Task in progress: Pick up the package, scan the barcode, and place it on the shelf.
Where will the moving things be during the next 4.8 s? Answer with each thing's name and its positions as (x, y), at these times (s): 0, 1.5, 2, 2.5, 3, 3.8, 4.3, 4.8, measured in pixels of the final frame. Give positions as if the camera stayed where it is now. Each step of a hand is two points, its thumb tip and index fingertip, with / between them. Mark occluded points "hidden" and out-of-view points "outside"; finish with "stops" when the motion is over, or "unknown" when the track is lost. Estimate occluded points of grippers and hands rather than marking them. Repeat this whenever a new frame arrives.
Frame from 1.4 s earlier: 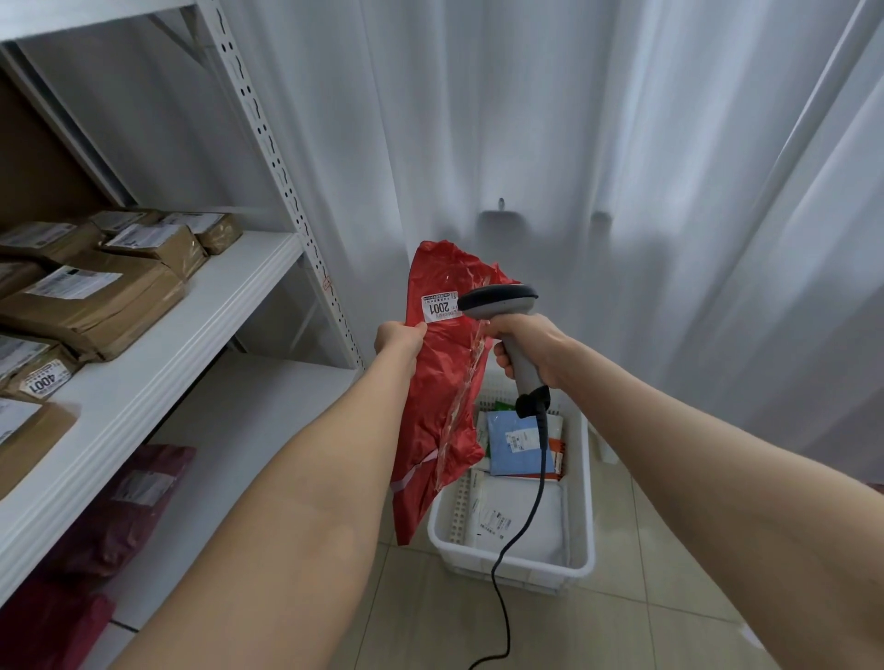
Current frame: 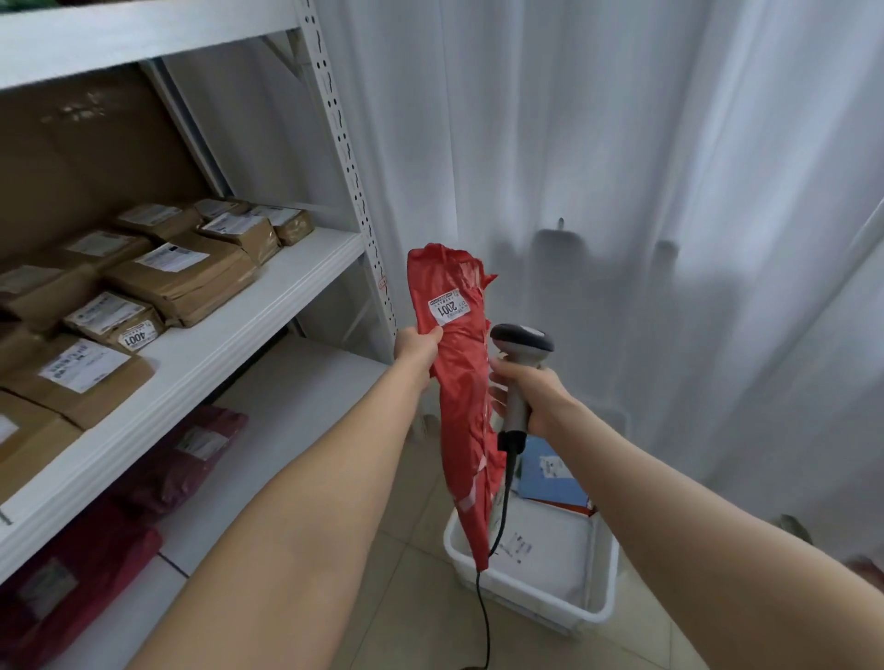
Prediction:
red plastic mailer bag: (463, 387) (389, 409) (376, 401) (364, 393) (390, 400) (356, 412) (331, 441) (322, 408)
corded barcode scanner: (519, 366) (487, 413) (448, 446) (447, 433) (413, 414) (448, 398) (401, 401) (381, 376)
left hand: (441, 328)/(439, 330) (320, 392)/(333, 393) unknown
right hand: (485, 365)/(496, 364) (484, 357)/(476, 401) (415, 419)/(425, 447) (420, 443)/(424, 439) (381, 425)/(390, 424) (420, 397)/(432, 395) (374, 407)/(386, 404) (363, 386)/(369, 383)

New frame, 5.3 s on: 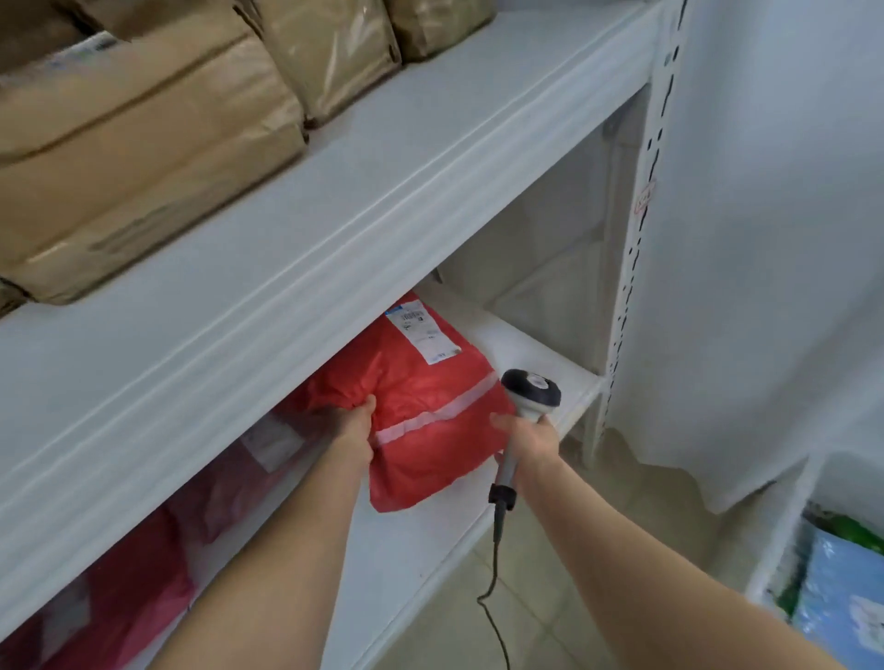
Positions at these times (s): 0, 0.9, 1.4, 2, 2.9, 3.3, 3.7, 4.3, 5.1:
red plastic mailer bag: (412, 394) (387, 374) (397, 357) (390, 354) (404, 349) stops
light blue padded mailer: (849, 608) (849, 608) (849, 608) (849, 608) (849, 608) (849, 608) (849, 608) (874, 621) outside
corded barcode scanner: (524, 417) (458, 408) (466, 401) (490, 398) (659, 493) outside outside outside outside
left hand: (376, 397)/(367, 404) (395, 422)/(359, 387) (388, 401)/(367, 392) (435, 408)/(435, 372) (551, 449)/(543, 411) (861, 625)/(822, 560) outside outside/(821, 629) outside
right hand: (491, 422)/(504, 416) (432, 409)/(443, 405) (441, 400)/(454, 397) (465, 398)/(479, 395) (621, 466)/(624, 485) outside outside outside outside

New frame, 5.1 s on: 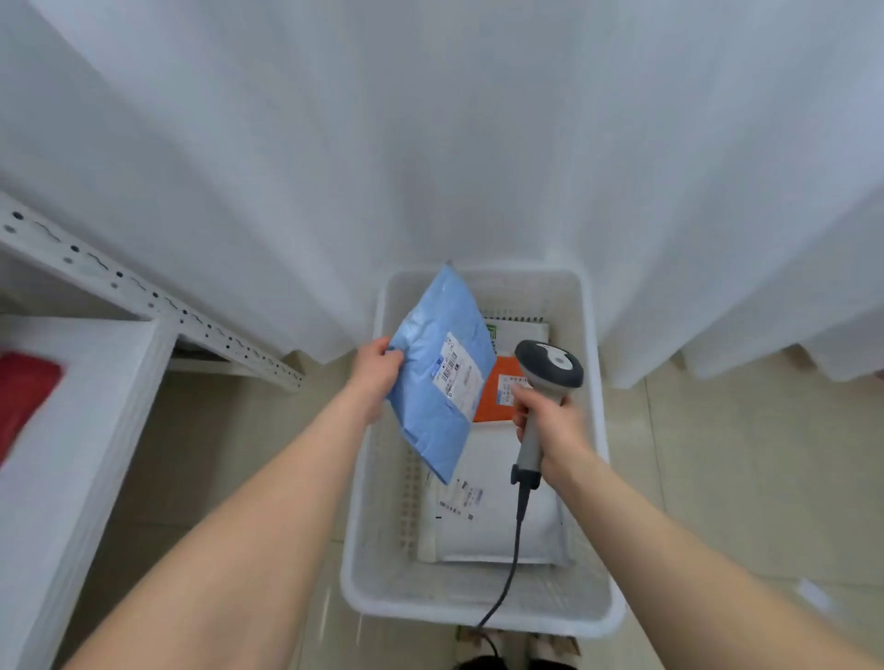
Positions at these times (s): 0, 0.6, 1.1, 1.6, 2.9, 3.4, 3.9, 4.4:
light blue padded mailer: (443, 370) (311, 476) hidden hidden hidden hidden outside outside
corded barcode scanner: (543, 391) (695, 455) hidden hidden hidden hidden hidden outside
left hand: (397, 363)/(415, 353) (57, 388)/(120, 366) unknown
right hand: (510, 390)/(520, 389) (550, 480)/(582, 440) unknown

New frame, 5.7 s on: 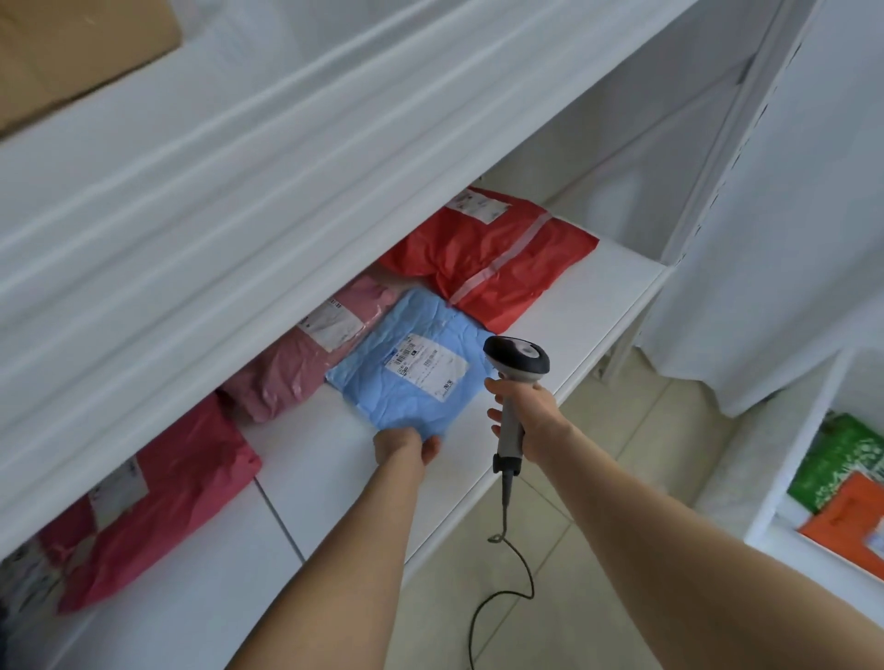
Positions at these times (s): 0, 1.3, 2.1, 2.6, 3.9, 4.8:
light blue padded mailer: (414, 365) (383, 353) stops
orange Mistine mailer: (854, 525) (854, 525) (854, 525) (854, 525) outside outside
corded barcode scanner: (515, 385) (848, 434) outside outside outside hidden
left hand: (413, 436)/(415, 427) (702, 363)/(678, 326) outside outside outside outside
right hand: (483, 388)/(494, 385) (784, 417)/(796, 421) outside outside outside unknown

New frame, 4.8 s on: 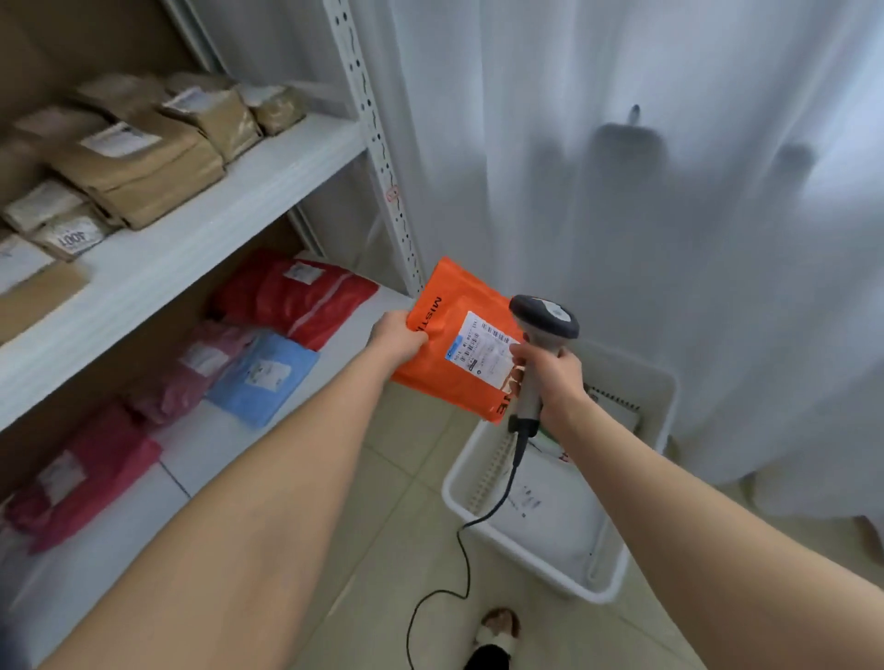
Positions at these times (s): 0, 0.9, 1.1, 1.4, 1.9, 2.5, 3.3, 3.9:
orange Mistine mailer: (463, 340) outside outside outside (78, 511) (125, 500) (101, 514) (77, 556)
corded barcode scanner: (540, 344) (143, 498) (86, 517) (129, 496) (188, 537) (197, 560) (182, 555) (238, 515)
left hand: (422, 336)/(427, 331) outside outside outside (98, 506)/(110, 481) (150, 491)/(157, 477) (134, 493)/(147, 479) (94, 535)/(101, 521)
right hand: (510, 354)/(520, 350) (86, 515)/(112, 507) (27, 523)/(52, 519) (38, 507)/(109, 477) (126, 559)/(165, 533) (156, 582)/(171, 577) (125, 592)/(159, 560) (175, 551)/(222, 514)

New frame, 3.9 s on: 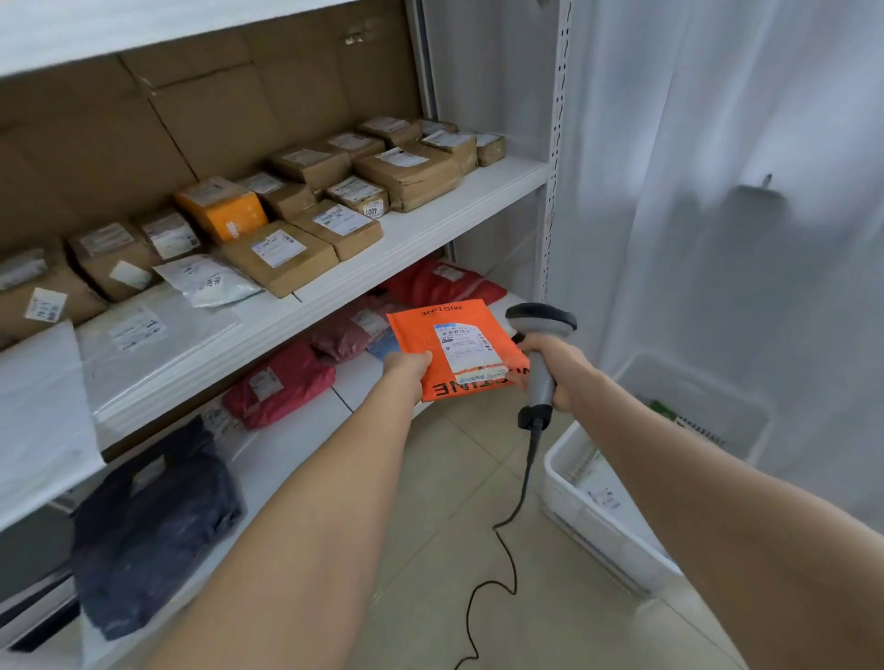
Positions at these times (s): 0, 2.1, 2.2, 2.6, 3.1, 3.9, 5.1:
orange Mistine mailer: (459, 348) hidden (374, 371) (373, 364) (371, 354) (399, 336) hidden
green and white mailer: (677, 419) (677, 419) (677, 419) (677, 419) (677, 419) (677, 419) (669, 445)
corded barcode scanner: (540, 345) (422, 357) (422, 357) (424, 356) (431, 352) (578, 335) (688, 458)
right hand: (513, 352)/(519, 351) (411, 361)/(413, 358) (412, 361)/(414, 358) (414, 360)/(416, 357) (421, 356)/(422, 353) (561, 335)/(566, 334) (673, 452)/(673, 453)

